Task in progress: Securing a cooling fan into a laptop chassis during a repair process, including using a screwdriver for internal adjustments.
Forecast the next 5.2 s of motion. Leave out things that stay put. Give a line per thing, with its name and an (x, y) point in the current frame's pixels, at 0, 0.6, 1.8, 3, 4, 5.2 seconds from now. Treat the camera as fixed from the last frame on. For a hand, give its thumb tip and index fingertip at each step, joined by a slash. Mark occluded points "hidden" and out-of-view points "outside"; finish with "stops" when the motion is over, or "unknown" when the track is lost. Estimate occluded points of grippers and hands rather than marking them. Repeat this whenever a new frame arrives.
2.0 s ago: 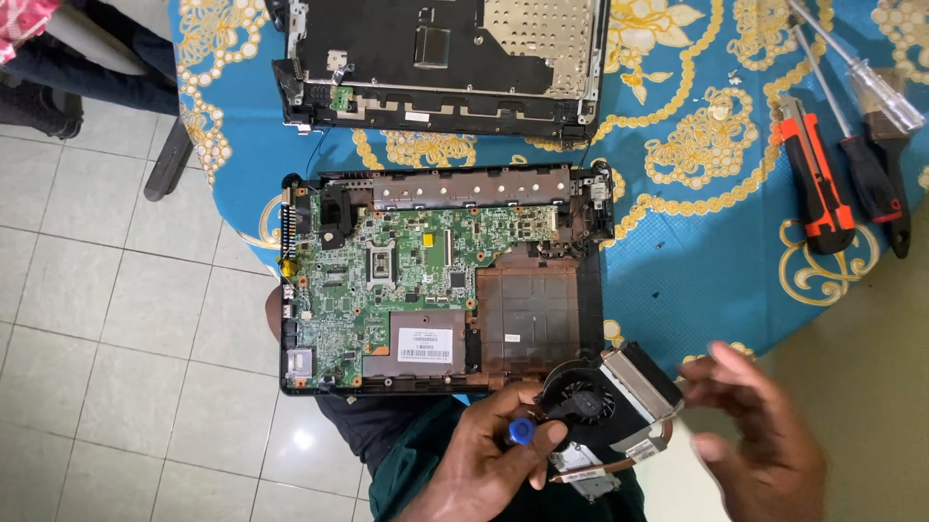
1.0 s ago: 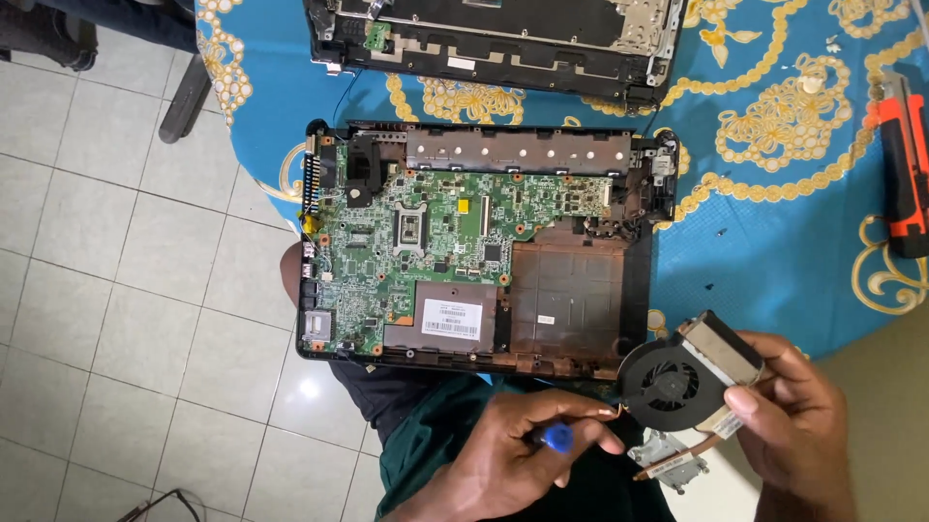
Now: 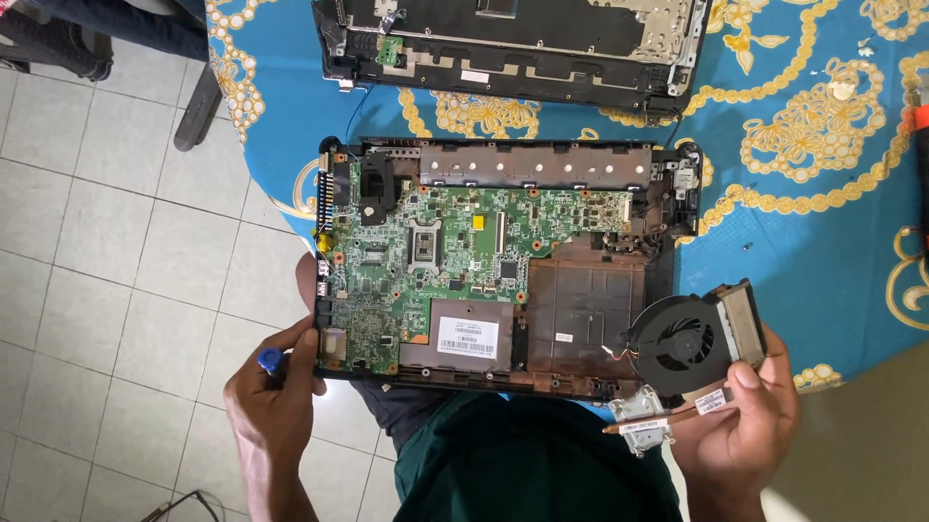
black cooling fan with copper heatsink: (690, 355) (710, 352) (653, 354) (672, 384) (707, 360) (697, 407)
small screwdriver with blue cap: (271, 362) (268, 380) (480, 423) (521, 418) (562, 463) (530, 447)
left hand: (308, 338)/(312, 319) (305, 343)/(310, 323) (545, 410)/(550, 352) (578, 412)/(593, 367) (644, 465)/(645, 445) (611, 438)/(612, 425)
right hand: (742, 372)/(733, 314) (765, 372)/(759, 312) (702, 380)/(711, 324) (723, 391)/(729, 330) (745, 378)/(736, 317) (762, 401)/(780, 334)

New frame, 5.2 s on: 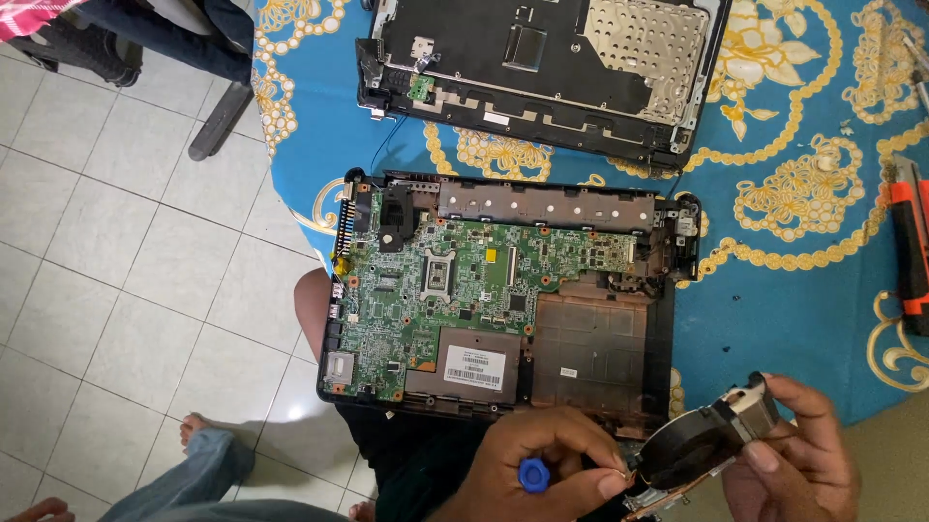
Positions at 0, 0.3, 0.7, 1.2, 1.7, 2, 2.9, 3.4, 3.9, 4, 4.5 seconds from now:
black cooling fan with copper heatsink: (694, 447) (689, 445) (679, 439) (663, 433) (629, 406) (610, 394) (581, 341) (582, 351) (578, 349) (580, 345) (563, 335)
small screwdriver with blue cap: (534, 476) (541, 483) (535, 471) (524, 461) (493, 436) (482, 402) (498, 337) (506, 344) (503, 342) (498, 341) (474, 341)
left hand: (614, 470)/(615, 458) (618, 476)/(610, 467) (596, 460)/(598, 435) (582, 454)/(582, 423) (561, 428)/(565, 397) (541, 405)/(538, 383) (546, 357)/(535, 359) (553, 362)/(542, 362) (536, 356)/(548, 339) (539, 353)/(548, 338) (521, 350)/(527, 332)
right hand: (754, 445)/(770, 381) (729, 459)/(727, 393) (711, 441)/(709, 407) (716, 406)/(697, 373) (674, 385)/(665, 343) (651, 376)/(641, 341) (613, 338)/(618, 280) (581, 362)/(585, 324) (557, 354)/(564, 339) (557, 351)/(567, 338) (545, 344)/(552, 335)

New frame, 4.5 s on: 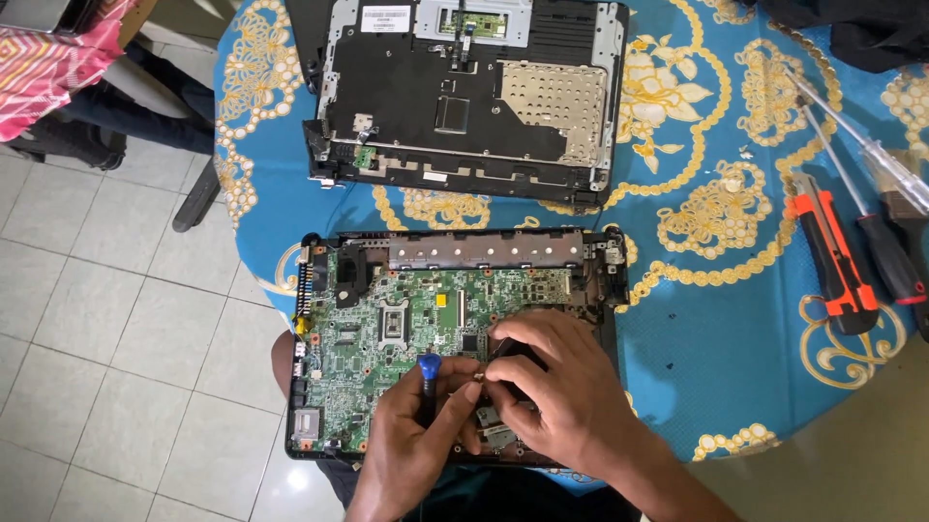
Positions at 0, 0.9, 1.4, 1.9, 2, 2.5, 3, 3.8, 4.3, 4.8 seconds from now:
black cooling fan with copper heatsink: (508, 370) (485, 351) (416, 285) (415, 288) (419, 283) (427, 269) (393, 279) (407, 285) stops
small screwdriver with blue cap: (428, 384) (247, 458) (257, 374) (265, 336) (259, 352) (265, 369) (280, 366) (294, 346) (290, 316) (299, 314)
left hand: (471, 389)/(479, 370) (290, 418)/(330, 395) (281, 362)/(285, 332) (278, 328)/(279, 298) (279, 337)/(280, 310) (284, 352)/(282, 320) (300, 359)/(292, 321) (314, 348)/(305, 304) (314, 319)/(313, 297) (313, 318)/(317, 292)
right hand: (491, 380)/(494, 371) (461, 351)/(458, 344) (399, 287)/(402, 285) (395, 276)/(401, 269) (399, 277)/(401, 270) (404, 273)/(405, 267) (373, 279)/(374, 273) (392, 278)/(395, 264) (388, 276)/(395, 267) (385, 274)/(395, 267)

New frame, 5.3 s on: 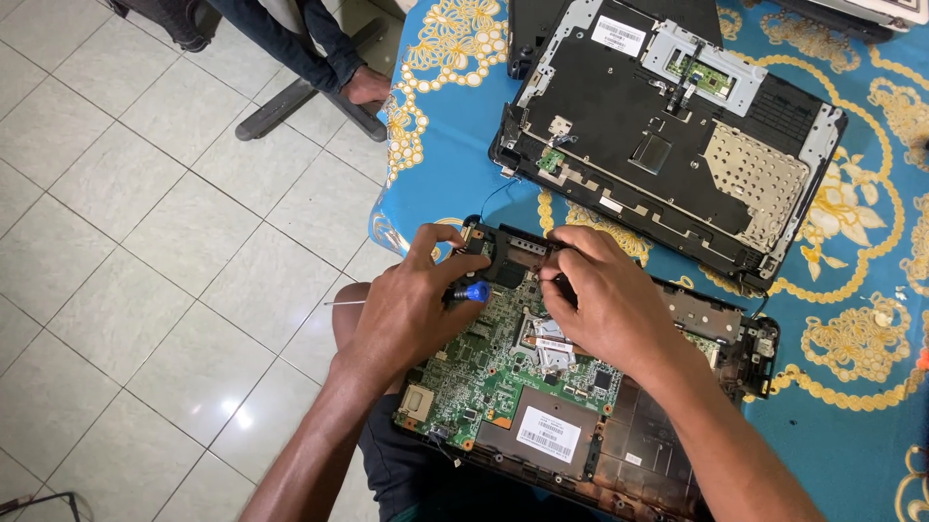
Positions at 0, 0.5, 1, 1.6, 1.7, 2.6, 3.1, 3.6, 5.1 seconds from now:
black cooling fan with copper heatsink: (560, 302) (557, 303) (557, 311) (558, 314) stops
small screwdriver with blue cap: (459, 293) (462, 292) (508, 313) (510, 305) stops
left hand: (470, 300)/(485, 270) (472, 301)/(482, 266) (499, 319)/(519, 284) (507, 312)/(520, 280) (508, 309)/(523, 281) (508, 308)/(524, 281) (510, 310)/(526, 277) (510, 310)/(527, 279) (505, 309)/(526, 285)
right hand: (551, 286)/(559, 280) (549, 285)/(551, 277) (546, 286)/(551, 279) (546, 287)/(554, 279) (548, 288)/(555, 281) (564, 295)/(563, 287) (561, 292)/(565, 291) (573, 298)/(566, 286) (568, 292)/(558, 273)

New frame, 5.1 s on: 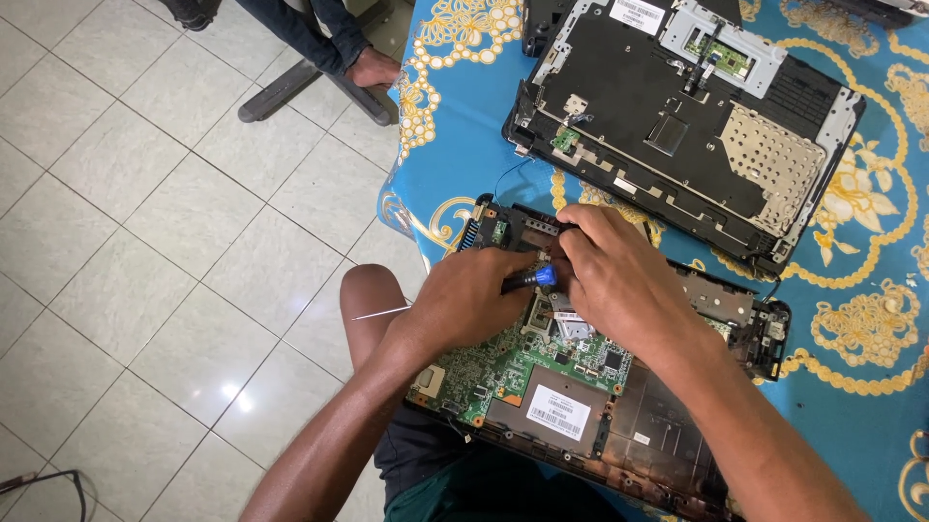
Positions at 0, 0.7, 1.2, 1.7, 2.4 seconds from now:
black cooling fan with copper heatsink: (568, 300) (569, 303) (565, 303) (584, 276) (595, 266)
small screwdriver with blue cap: (523, 281) (525, 281) (526, 282) (529, 268) (539, 258)
left hand: (519, 288)/(539, 264) (520, 289)/(540, 263) (520, 288)/(539, 273) (534, 272)/(538, 255) (541, 268)/(522, 273)
right hand: (581, 272)/(572, 253) (578, 259)/(574, 255) (581, 261)/(572, 257) (597, 247)/(582, 229) (723, 284)/(707, 257)

